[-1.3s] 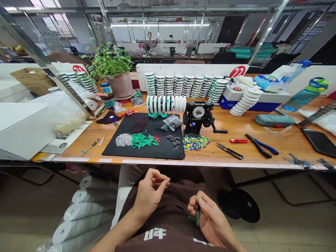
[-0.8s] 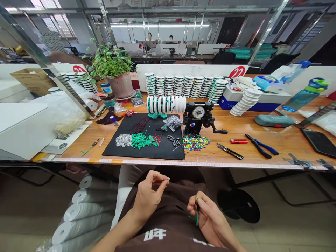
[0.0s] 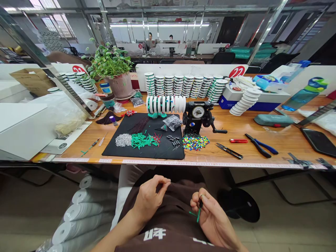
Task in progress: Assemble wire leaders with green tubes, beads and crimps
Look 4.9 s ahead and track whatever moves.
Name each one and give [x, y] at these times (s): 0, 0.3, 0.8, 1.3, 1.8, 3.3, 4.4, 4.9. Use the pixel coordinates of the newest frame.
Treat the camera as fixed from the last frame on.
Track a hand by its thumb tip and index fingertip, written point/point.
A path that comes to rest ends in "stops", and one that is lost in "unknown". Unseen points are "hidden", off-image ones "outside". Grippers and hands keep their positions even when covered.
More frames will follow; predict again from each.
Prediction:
wire leader with green tubes: [199, 210] [198, 211] [197, 214] [196, 214] [196, 213] [196, 210] [182, 189] [181, 191]
left hand: [167, 183]/[168, 185] [166, 181]/[166, 182] [165, 180]/[164, 180] [165, 180]/[164, 182] [166, 182]/[166, 184] [169, 186]/[171, 187] [180, 192]/[182, 192] [179, 191]/[178, 197]
right hand: [202, 195]/[202, 200] [201, 196]/[200, 201] [198, 198]/[198, 203] [198, 197]/[198, 203] [198, 197]/[197, 202] [199, 195]/[198, 198] [188, 194]/[183, 199] [187, 194]/[182, 196]

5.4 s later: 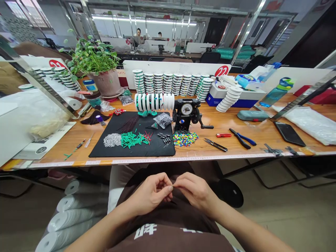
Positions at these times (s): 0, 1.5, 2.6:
wire leader with green tubes: [173, 185] [169, 179] [181, 156]
left hand: [177, 188]/[171, 192] [166, 181]/[162, 185] [180, 158]/[173, 160]
right hand: [179, 186]/[172, 189] [163, 146]/[163, 149] [177, 182]/[171, 182]

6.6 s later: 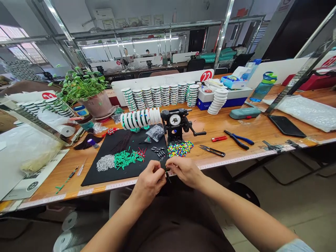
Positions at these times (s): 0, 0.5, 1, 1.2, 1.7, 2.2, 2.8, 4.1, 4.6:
wire leader with green tubes: [166, 172] [170, 174] [168, 177] [169, 173] [169, 170] [170, 170] [169, 173] [173, 172] [174, 174]
left hand: [162, 172]/[164, 177] [170, 172]/[165, 177] [171, 173]/[165, 177] [171, 173]/[166, 177] [164, 172]/[169, 174] [165, 168]/[166, 171] [166, 173]/[169, 175] [170, 173]/[173, 174] [174, 175]/[172, 178]
right hand: [168, 164]/[165, 168] [174, 172]/[173, 178] [168, 182]/[164, 187] [165, 179]/[163, 183] [170, 165]/[166, 169] [170, 159]/[169, 161] [172, 173]/[168, 177] [169, 162]/[169, 166] [176, 180]/[176, 180]

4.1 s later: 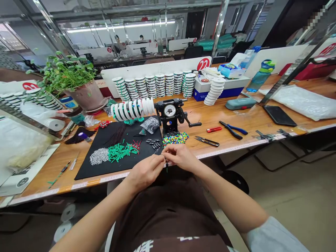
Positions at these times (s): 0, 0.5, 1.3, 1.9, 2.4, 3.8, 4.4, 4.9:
right hand: [162, 154]/[163, 158] [170, 171]/[169, 171] [167, 159]/[166, 162] [170, 167]/[169, 171] [170, 171]/[166, 175] [166, 172]/[166, 172] [167, 173]/[169, 176] [166, 170]/[168, 174]

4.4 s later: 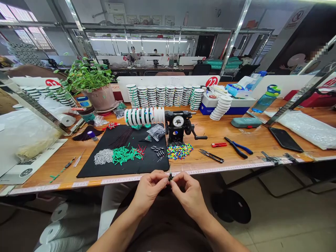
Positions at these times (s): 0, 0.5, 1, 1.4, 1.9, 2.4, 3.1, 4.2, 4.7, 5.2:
wire leader with green tubes: [170, 177] [170, 176] [168, 176] [168, 176] [168, 176] [166, 175] [165, 178] [165, 177] [164, 178] [162, 175]
left hand: [171, 180]/[171, 180] [171, 179]/[171, 181] [169, 179]/[169, 180] [168, 180]/[168, 180] [168, 180]/[168, 180] [166, 178]/[165, 183] [167, 180]/[166, 184] [165, 178]/[166, 181] [165, 181]/[166, 181] [158, 171]/[164, 173]
right hand: [171, 182]/[173, 186] [170, 180]/[171, 184] [170, 179]/[167, 181] [170, 179]/[169, 182] [171, 180]/[169, 183] [168, 179]/[166, 179] [167, 179]/[160, 177] [171, 179]/[165, 177] [166, 178]/[161, 176] [166, 174]/[162, 176]

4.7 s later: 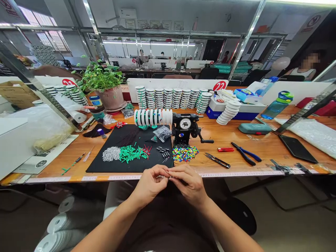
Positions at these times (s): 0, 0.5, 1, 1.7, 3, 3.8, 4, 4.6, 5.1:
wire leader with green tubes: [170, 177] [168, 174] [169, 174] [170, 175] [169, 199] [168, 189] [169, 191] [168, 193] [164, 192]
left hand: [170, 181]/[171, 181] [164, 171]/[169, 173] [168, 169]/[170, 176] [168, 174]/[170, 175] unknown
right hand: [172, 178]/[167, 175] [172, 174]/[168, 175] [174, 174]/[171, 178] [174, 175]/[172, 177] [172, 197]/[170, 201] [171, 188]/[170, 192] [171, 188]/[169, 192] [176, 199]/[171, 199] [167, 197]/[169, 196]

